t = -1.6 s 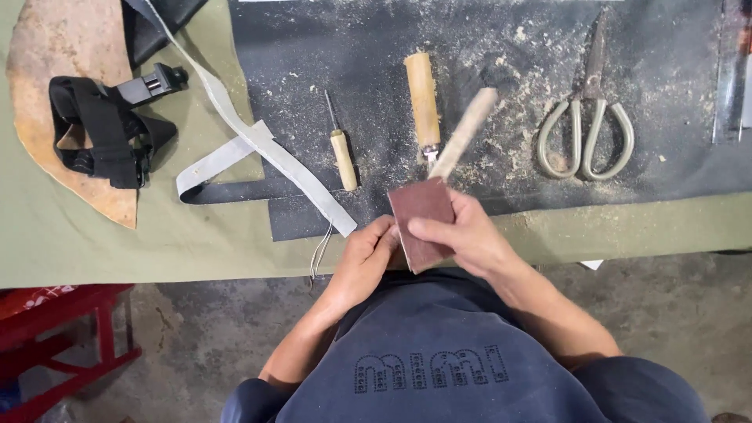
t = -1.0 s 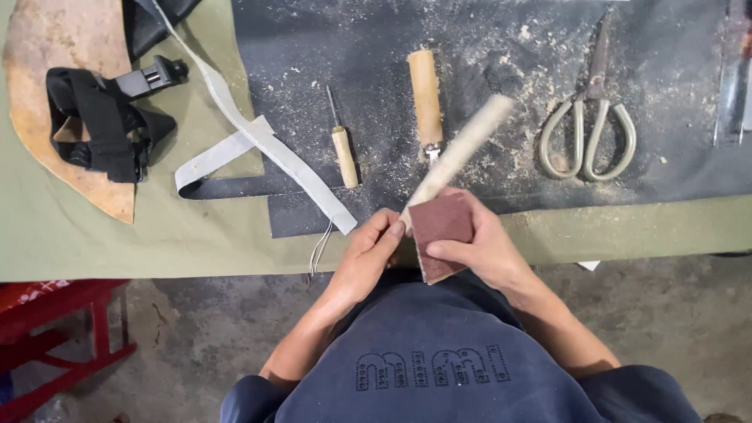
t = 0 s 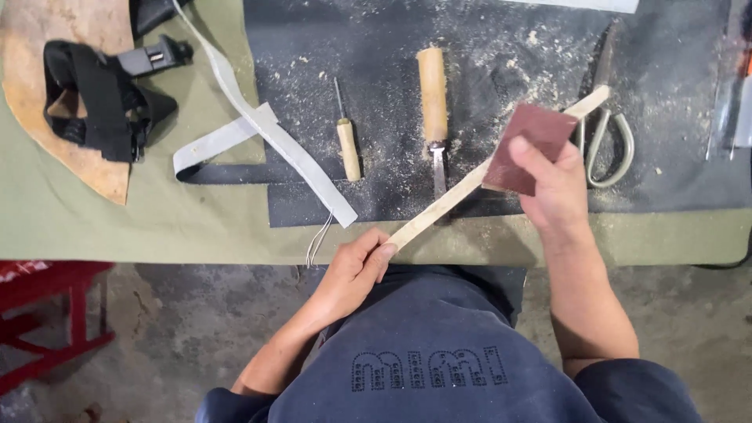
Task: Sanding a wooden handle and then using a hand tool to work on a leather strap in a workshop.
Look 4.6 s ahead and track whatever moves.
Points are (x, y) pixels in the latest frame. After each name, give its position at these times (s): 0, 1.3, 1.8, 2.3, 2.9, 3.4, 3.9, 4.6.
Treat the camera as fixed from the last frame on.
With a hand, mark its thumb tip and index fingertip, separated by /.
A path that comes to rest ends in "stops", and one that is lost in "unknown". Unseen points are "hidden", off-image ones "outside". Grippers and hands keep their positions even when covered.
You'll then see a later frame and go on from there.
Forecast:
folded red sandpaper: (529, 148) (628, 132) stops
long pale beige strip: (484, 174) (552, 108) stops
small wooden-handled awl: (345, 135) (345, 135) (345, 135) (389, 111) (466, 135) (517, 84) (443, 130) (583, 106)
wooden-handled chisel: (435, 118) (435, 118) (435, 118) (435, 118) (435, 118) (481, 103) (532, 85) (532, 85)
stitched black and grey leather strap: (259, 122) (259, 122) (257, 136) (252, 131) (237, 133) (262, 141) (300, 144) (415, 149)
left hand: (388, 246)/(392, 263) (432, 195)/(439, 191) (292, 182)/(310, 170) (297, 170)/(308, 172) (304, 172)/(308, 178) (347, 178)/(338, 175) (411, 147)/(396, 161) (261, 146)/(254, 163)
right hand: (512, 143)/(523, 123) (637, 127)/(690, 103) (390, 142)/(402, 106) (381, 129)/(363, 122) (433, 154)/(448, 120) (466, 121)/(482, 109) (403, 182)/(419, 166) (593, 138)/(596, 164)

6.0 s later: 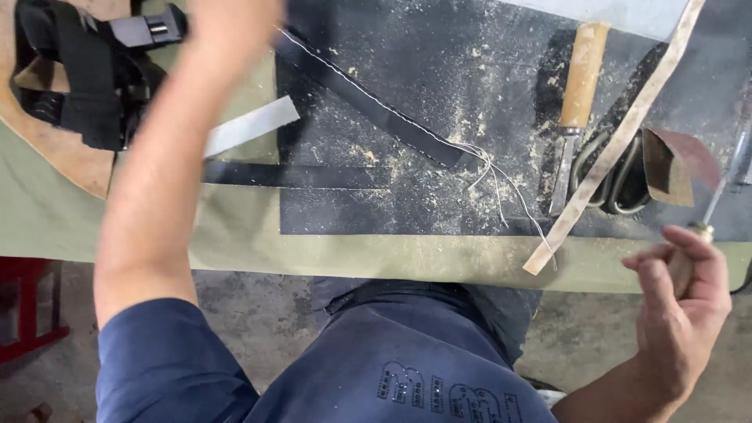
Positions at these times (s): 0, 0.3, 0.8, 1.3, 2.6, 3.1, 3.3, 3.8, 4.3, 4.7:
small wooden-handled awl: (696, 241) (652, 217) (511, 144) (510, 197) (516, 189) (476, 204) (466, 203) (555, 195) (485, 204) (499, 208)
left hand: (316, 14)/(326, 15) (445, 151)/(449, 139) (448, 144)/(454, 151) (440, 160)/(442, 157) (443, 188)/(440, 188) (440, 194)/(434, 187) (437, 193)/(433, 190) (436, 183)/(429, 184) (436, 180)/(429, 181) (438, 175)/(433, 179)
right hand: (649, 266)/(662, 234) (618, 225)/(635, 217) (471, 176)/(483, 156) (476, 221)/(476, 223) (497, 184)/(488, 172) (451, 198)/(444, 194) (452, 198)/(452, 196) (541, 182)/(532, 186) (469, 186)/(471, 195) (468, 200)/(476, 178)

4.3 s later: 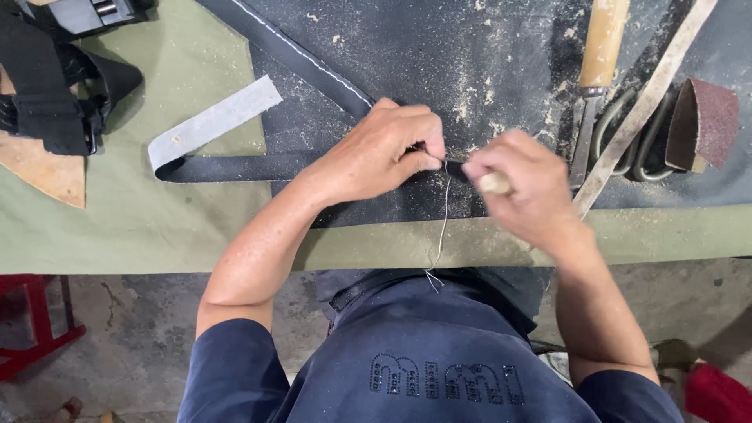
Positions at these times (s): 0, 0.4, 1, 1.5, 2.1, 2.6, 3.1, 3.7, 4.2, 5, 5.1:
small wooden-handled awl: (495, 183) (512, 188) (516, 163) (622, 173) (505, 182) (518, 201) (508, 186) (584, 184) (632, 160) (474, 161) (477, 164)
wooden-handled chisel: (596, 73) (596, 73) (596, 73) (596, 73) (596, 73) (596, 73) (596, 73) (596, 73) (596, 73) (442, 121) (438, 129)
stitched black and grey leather strap: (311, 71) (317, 71) (318, 77) (304, 66) (302, 66) (298, 71) (310, 87) (301, 102) (303, 93) (225, 52) (242, 74)
left hand: (439, 161)/(432, 163) (441, 156)/(436, 162) (439, 166)/(444, 169) (437, 135)/(436, 155) (441, 142)/(440, 157) (447, 149)/(437, 163) (451, 163)/(469, 158) (446, 154)/(443, 161) (445, 151)/(447, 160) (342, 154)/(350, 154) (394, 142)/(401, 148)
right hand: (476, 164)/(479, 174) (476, 180)/(484, 155) (493, 150)/(495, 147) (546, 170)/(543, 126) (496, 154)/(490, 143) (486, 169)/(506, 175) (473, 164)/(484, 172) (574, 141)/(536, 148) (607, 115)/(612, 107) (450, 149)/(461, 138) (447, 154)/(459, 140)

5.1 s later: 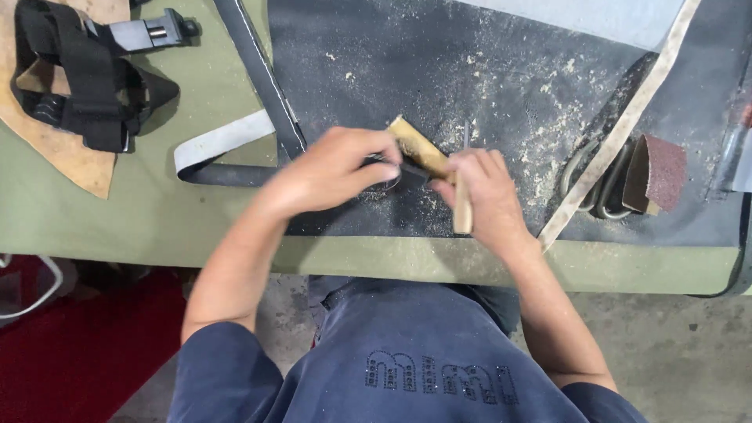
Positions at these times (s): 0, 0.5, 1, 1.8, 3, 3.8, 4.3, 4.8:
small wooden-handled awl: (463, 190) (506, 191) (494, 193) (487, 192) (496, 188) (500, 186) (496, 185) (509, 174)
stitched black and grey leather strap: (273, 100) (295, 121) (298, 123) (301, 120) (315, 133) stops
left hand: (392, 165)/(397, 171) (429, 162)/(431, 156) (423, 159)/(426, 153) (425, 153)/(429, 146) (429, 161)/(428, 155) (423, 155)/(422, 147) (426, 152)/(428, 142) (426, 155)/(427, 144)
right hand: (438, 180)/(448, 168) (475, 176)/(479, 169) (464, 169)/(464, 175) (459, 166)/(455, 172) (461, 161)/(463, 171) (463, 162)/(465, 170) (459, 154)/(458, 167) (512, 171)/(508, 161)

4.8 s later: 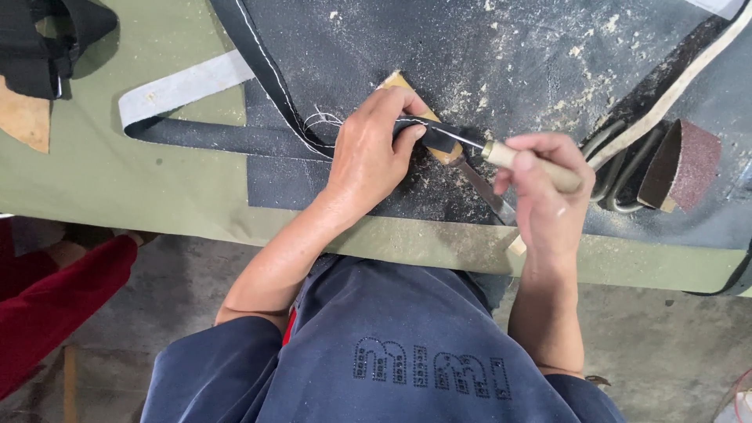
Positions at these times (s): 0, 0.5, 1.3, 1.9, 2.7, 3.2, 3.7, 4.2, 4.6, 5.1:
small wooden-handled awl: (515, 160) (496, 198) (484, 191) (486, 188) (479, 174) (466, 171) (470, 212) (508, 235) (482, 204) (477, 196)
stitched black and grey leather strap: (280, 96) (288, 94) (281, 94) (281, 94) (289, 92) (295, 91) (297, 119) (312, 121) (301, 105) (299, 102)
left hand: (420, 128)/(421, 115) (418, 141)/(422, 143) (421, 136)/(424, 130) (423, 136)/(429, 128) (415, 139)/(433, 137) (414, 143)/(430, 144) (406, 177)/(401, 172) (419, 183)/(436, 180) (416, 151)/(419, 148) (412, 144)/(425, 147)
right hand: (518, 158)/(515, 144) (497, 205)/(501, 186) (491, 192)/(483, 168) (486, 190)/(482, 166) (479, 178)/(477, 161) (473, 170)/(485, 195) (458, 213)/(458, 201) (499, 234)/(495, 214) (471, 201)/(471, 183) (463, 192)/(467, 178)

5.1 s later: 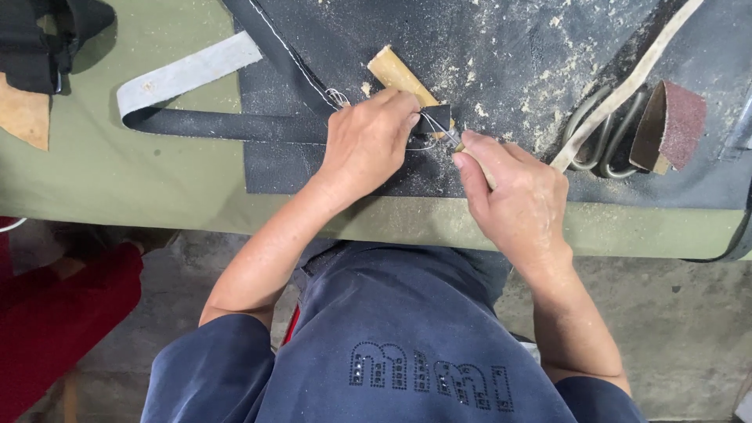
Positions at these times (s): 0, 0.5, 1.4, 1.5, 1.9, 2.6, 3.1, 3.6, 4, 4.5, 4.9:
small wooden-handled awl: (472, 159) (452, 144) (475, 202) (474, 201) (474, 197) (500, 189) (505, 209) (510, 208) (514, 218) (505, 211) (498, 222)
stitched black and grey leather strap: (294, 78) (294, 77) (309, 77) (311, 75) (311, 72) (319, 75) (324, 92) (326, 89) (329, 89) stops
left hand: (405, 115)/(418, 118) (401, 124)/(415, 132) (454, 156)/(454, 153) (453, 157)/(452, 154) (450, 158)/(450, 153) (475, 187)/(467, 171) (459, 187)/(469, 175) (478, 200)/(481, 208) (477, 147)/(488, 165) (464, 165)/(480, 182) (444, 131)/(462, 147)
right hand: (458, 156)/(461, 143) (457, 156)/(457, 145) (484, 205)/(465, 178) (481, 204)/(462, 175) (477, 201)/(463, 171) (498, 197)/(497, 162) (496, 215)/(499, 191) (505, 214)/(503, 190) (509, 223)/(506, 199) (503, 213)/(499, 188) (497, 229)/(489, 208)

